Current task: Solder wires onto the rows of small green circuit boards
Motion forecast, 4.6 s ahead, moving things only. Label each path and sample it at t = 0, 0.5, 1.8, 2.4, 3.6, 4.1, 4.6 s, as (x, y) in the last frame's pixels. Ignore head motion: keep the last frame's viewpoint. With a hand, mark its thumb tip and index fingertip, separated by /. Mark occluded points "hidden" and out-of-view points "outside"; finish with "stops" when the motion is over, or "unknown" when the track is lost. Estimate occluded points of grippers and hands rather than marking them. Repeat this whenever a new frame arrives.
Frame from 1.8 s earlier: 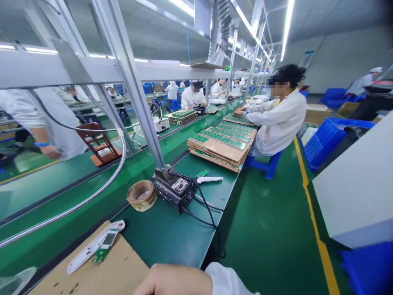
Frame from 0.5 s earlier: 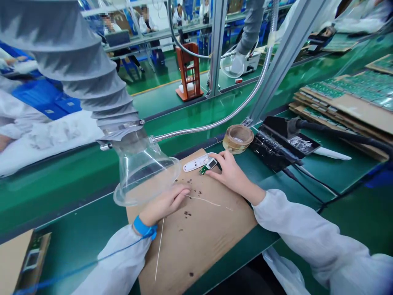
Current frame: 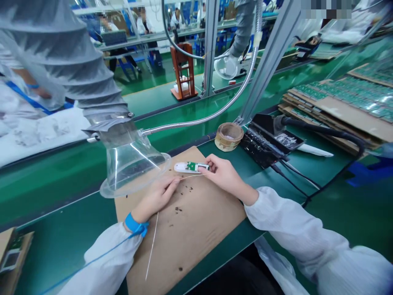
small green circuit board with display: (198, 167) (197, 171) (197, 172) (199, 186) (199, 182) (200, 183) hidden
white plastic casing: (189, 168) (190, 173) (189, 175) (193, 175) (191, 175) (197, 174) (178, 181)
length of solder wire: (158, 216) (154, 215) (154, 214) (160, 225) (164, 220) (160, 211) (185, 216)
black soldering iron: (301, 125) (301, 125) (301, 125) (301, 125) hidden (321, 166) (387, 183)
left hand: (178, 182)/(182, 184) (180, 180)/(181, 174) (174, 178)/(178, 180) (191, 193)/(190, 189) (190, 187)/(189, 191) (187, 173)/(185, 176) (211, 176)/(211, 176)
right hand: (198, 169)/(205, 169) (201, 163)/(204, 165) (205, 171)/(204, 167) (216, 181)/(206, 185) unknown

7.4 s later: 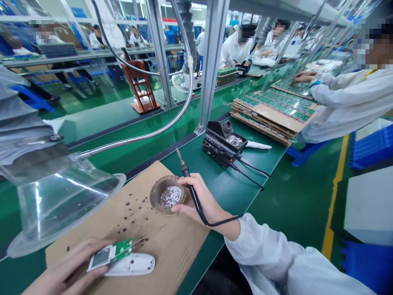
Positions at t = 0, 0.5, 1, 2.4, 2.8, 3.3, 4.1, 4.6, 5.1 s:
small green circuit board with display: hidden (133, 206) (144, 201) stops
length of solder wire: hidden (145, 208) (165, 212) (160, 210) (160, 210) (161, 211) (160, 212) (158, 208) (156, 208)
black soldering iron: (191, 187) (212, 172) (212, 170) (196, 186) (195, 188) (194, 190) (195, 197) (193, 188) (187, 173)
right hand: (172, 211)/(178, 183) (202, 177)/(201, 170) (206, 172)/(209, 166) (195, 183)/(196, 184) (195, 183)/(195, 186) (194, 186)/(194, 189) (190, 192)/(193, 196) (187, 183)/(193, 188) (177, 172)/(186, 174)

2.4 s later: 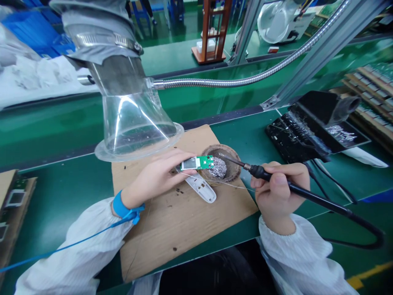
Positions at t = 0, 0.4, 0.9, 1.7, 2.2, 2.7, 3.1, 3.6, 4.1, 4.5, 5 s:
black soldering iron: (269, 176) (267, 178) (264, 180) (257, 187) (261, 176) (263, 155) (261, 151) (261, 150) (262, 158) (260, 181) (258, 186)
right hand: (273, 173)/(268, 174) (271, 173)/(265, 175) (269, 175)/(264, 178) (252, 179)/(254, 184) (256, 168)/(259, 176) (251, 149)/(256, 156) (247, 146)/(251, 151) (246, 141)/(256, 152) (248, 146)/(261, 162) (251, 169)/(256, 182) (249, 176)/(254, 186)

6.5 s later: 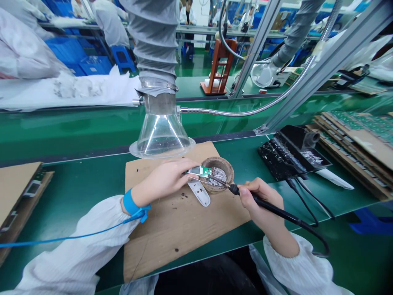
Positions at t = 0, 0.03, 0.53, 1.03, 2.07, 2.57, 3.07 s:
small green circuit board with display: (199, 171) (199, 171) (201, 170) (190, 170) (169, 171) stops
length of solder wire: (205, 183) (205, 183) (208, 181) (202, 187) (187, 202) (187, 197) (187, 192)
black soldering iron: (246, 194) (246, 194) (274, 190) (283, 172) (343, 155) (379, 145) (336, 133)
right hand: (239, 187)/(245, 198) (239, 187)/(246, 198) (268, 183)/(267, 187) (270, 173)/(269, 172) unknown

